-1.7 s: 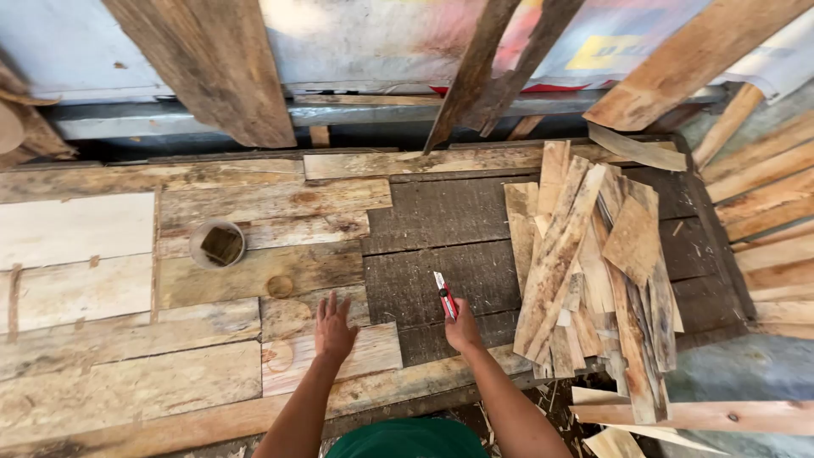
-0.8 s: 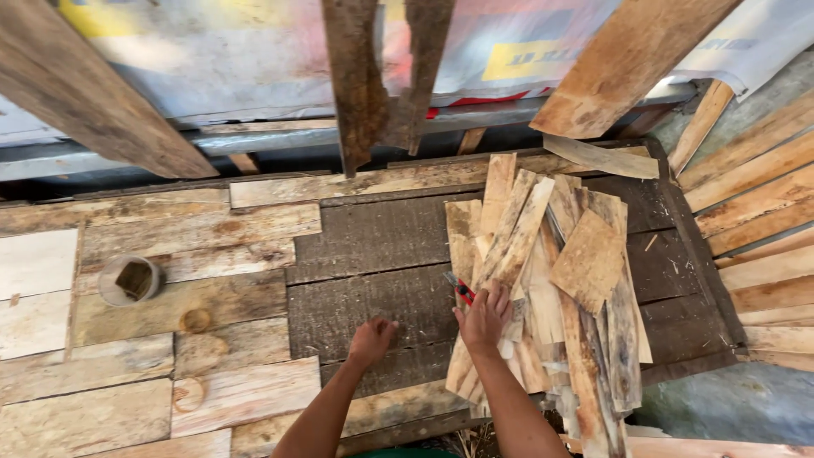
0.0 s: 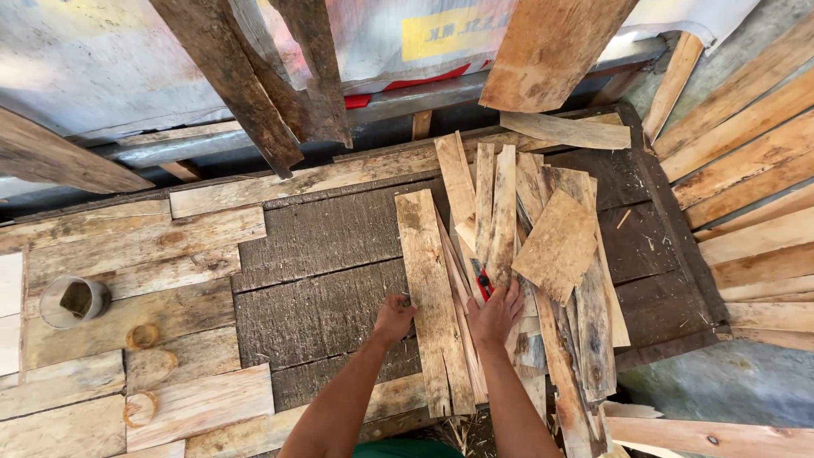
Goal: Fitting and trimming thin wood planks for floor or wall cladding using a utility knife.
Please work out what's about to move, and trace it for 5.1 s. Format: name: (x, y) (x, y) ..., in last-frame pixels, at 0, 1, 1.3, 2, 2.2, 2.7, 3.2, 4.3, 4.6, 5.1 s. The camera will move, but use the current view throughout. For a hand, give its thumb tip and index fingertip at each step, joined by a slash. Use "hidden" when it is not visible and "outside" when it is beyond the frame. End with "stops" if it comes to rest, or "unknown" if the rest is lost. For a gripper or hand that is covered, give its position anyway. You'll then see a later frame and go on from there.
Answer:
red utility knife: (483, 282) (449, 296) (431, 295) (417, 295) (415, 284) (400, 262) (417, 251) (442, 264) (438, 266) (449, 270)
mottled yellowish plank with a split end: (432, 295) (416, 312) (398, 317) (367, 318) (369, 313) (355, 298) (327, 277) (348, 307) (351, 313) (355, 316)
bunch of narrow reddish wood strips: (459, 295) (459, 295) (459, 295) (459, 295) (459, 295) (459, 295) (459, 295) (442, 306) (438, 310) (447, 313)
left hand: (416, 306)/(403, 299) (402, 303)/(398, 295) (387, 294)/(389, 285) (359, 319)/(362, 325) (363, 317)/(362, 325) (327, 292)/(334, 293) (304, 288)/(306, 295) (309, 301)/(314, 307) (311, 303)/(317, 309) (314, 307)/(320, 312)
right hand: (470, 301)/(494, 293) (436, 299)/(439, 303) (425, 291)/(412, 290) (401, 299)/(401, 300) (397, 298)/(397, 294) (389, 273)/(388, 268) (411, 259)/(419, 250) (432, 278)/(456, 262) (431, 280)/(448, 267) (438, 277)/(454, 268)

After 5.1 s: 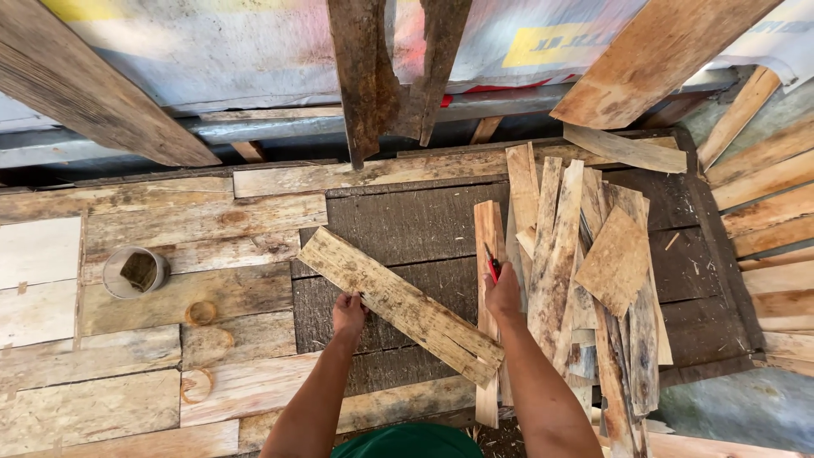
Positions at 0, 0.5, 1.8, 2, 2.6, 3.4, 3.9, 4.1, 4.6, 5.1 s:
red utility knife: (493, 267) (499, 266) (533, 289) (574, 287) (654, 283) (583, 283) (597, 286) (601, 290) (580, 283) (620, 289)
bunch of narrow reddish wood strips: (488, 309) (488, 309) (527, 317) (564, 315) (644, 320) (660, 306) stops
bundle of pale planks topped by a short wide piece: (582, 261) (582, 261) (582, 261) (582, 261) (582, 261) (543, 254) (565, 259) (570, 259) (550, 261) (586, 267)
left hand: (357, 292)/(362, 298) (358, 293)/(356, 298) (497, 288)/(501, 284) (531, 289)/(527, 278) (558, 278)/(548, 270) (509, 285)/(504, 280) (540, 284)/(531, 278) (542, 286)/(524, 264) (524, 295)/(516, 278) (552, 299)/(527, 276)
right hand: (482, 273)/(499, 266) (481, 278)/(501, 272) (525, 288)/(528, 274) (564, 284)/(569, 273) (646, 281)/(648, 284) (578, 283)/(577, 294) (577, 285)/(578, 290) (581, 287)/(586, 287) (569, 287)/(590, 283) (592, 288)/(605, 300)

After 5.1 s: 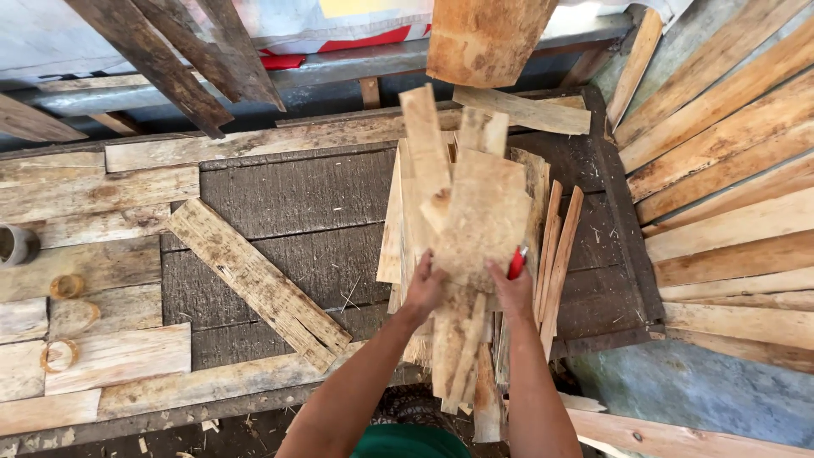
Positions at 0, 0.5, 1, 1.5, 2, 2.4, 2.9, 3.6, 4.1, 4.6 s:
red utility knife: (518, 262) (501, 258) (378, 287) (344, 296) (350, 281) (352, 248) (356, 257) (382, 214) stops
mottled yellowish plank with a split end: (258, 281) (258, 281) (242, 290) (259, 290) (255, 287) (244, 270) (261, 224) (294, 183) (313, 187) (309, 186)
bundle of pale planks topped by a short wide piece: (477, 239) (496, 244) (508, 249) stops
left hand: (444, 274)/(427, 251) (394, 271)/(394, 263) (291, 287)/(270, 283) (277, 289)/(265, 295) (276, 289)/(275, 282) (265, 273)/(274, 278) (276, 240)/(284, 239) (265, 217)/(275, 222) stops
right hand: (487, 262)/(503, 274) (492, 252)/(498, 255) (366, 287)/(378, 292) (335, 299)/(344, 295) (335, 287)/(354, 294) (342, 251)/(351, 251) (342, 247)/(340, 247) (368, 204)/(367, 206) (374, 211)/(371, 210) (372, 210)/(371, 211)

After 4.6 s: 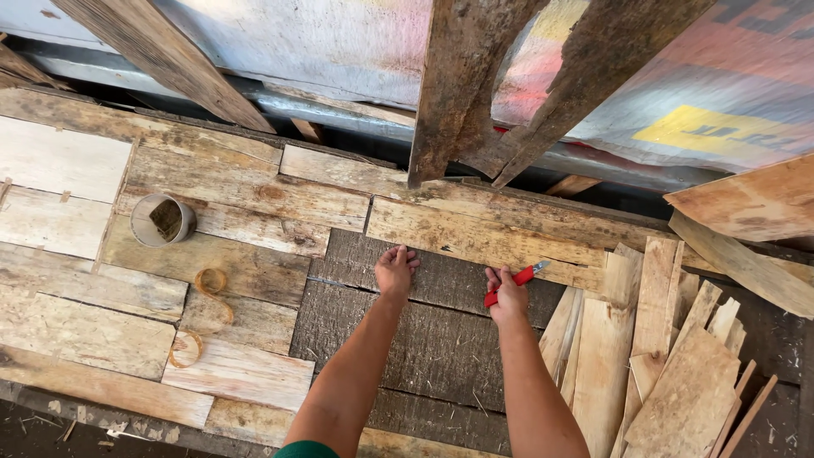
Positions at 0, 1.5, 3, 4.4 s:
red utility knife: (519, 279) (516, 275) (549, 293) (525, 281)
left hand: (403, 246)/(407, 249) (437, 260)/(430, 238) (446, 271)/(441, 238) (480, 265)/(479, 235)
right hand: (506, 268)/(503, 266) (505, 267)/(501, 271) (542, 298)/(554, 290) (524, 291)/(535, 271)

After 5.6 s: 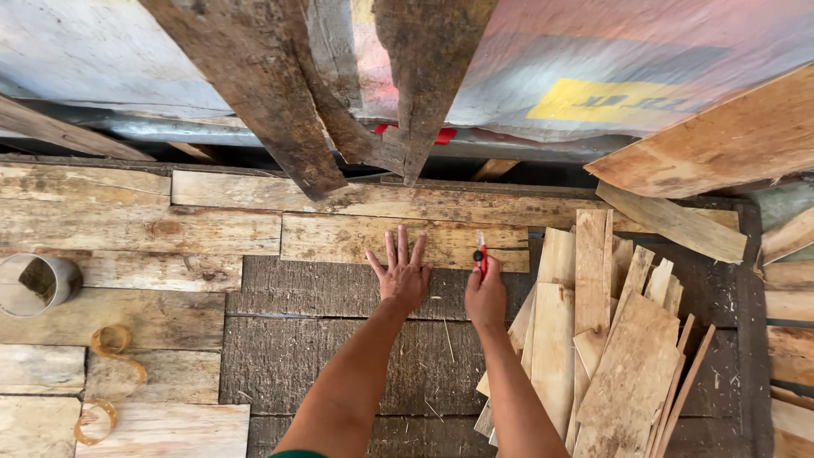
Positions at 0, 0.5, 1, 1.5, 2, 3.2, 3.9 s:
red utility knife: (482, 260) (466, 248) (461, 246) (460, 250) (460, 276) (454, 261) (474, 212)
left hand: (429, 260)/(422, 232) (438, 259)/(428, 232) (438, 259)/(437, 231) stops
right hand: (477, 267)/(484, 256) (462, 264)/(478, 236) (456, 263)/(477, 232) (454, 269)/(475, 235) (452, 300)/(473, 264) (449, 265)/(453, 263) (455, 210)/(455, 207)

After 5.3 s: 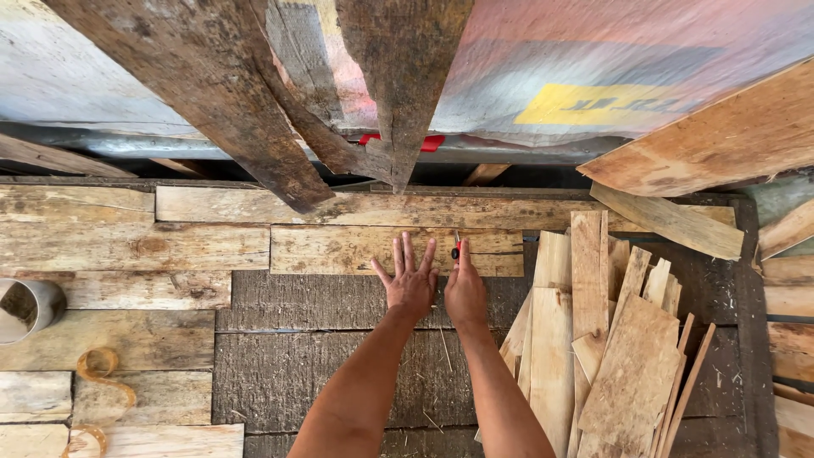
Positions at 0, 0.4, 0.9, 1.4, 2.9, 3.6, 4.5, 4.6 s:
red utility knife: (457, 252) (455, 251) (454, 257) (456, 281) (451, 252) (456, 308) (452, 254) (452, 254)
right hand: (455, 266)/(471, 237) (452, 265)/(467, 235) (451, 271)/(467, 241) (450, 303)/(465, 265) (449, 271)/(462, 239) (452, 330)/(464, 294) (451, 271)/(463, 240) (450, 270)/(462, 240)

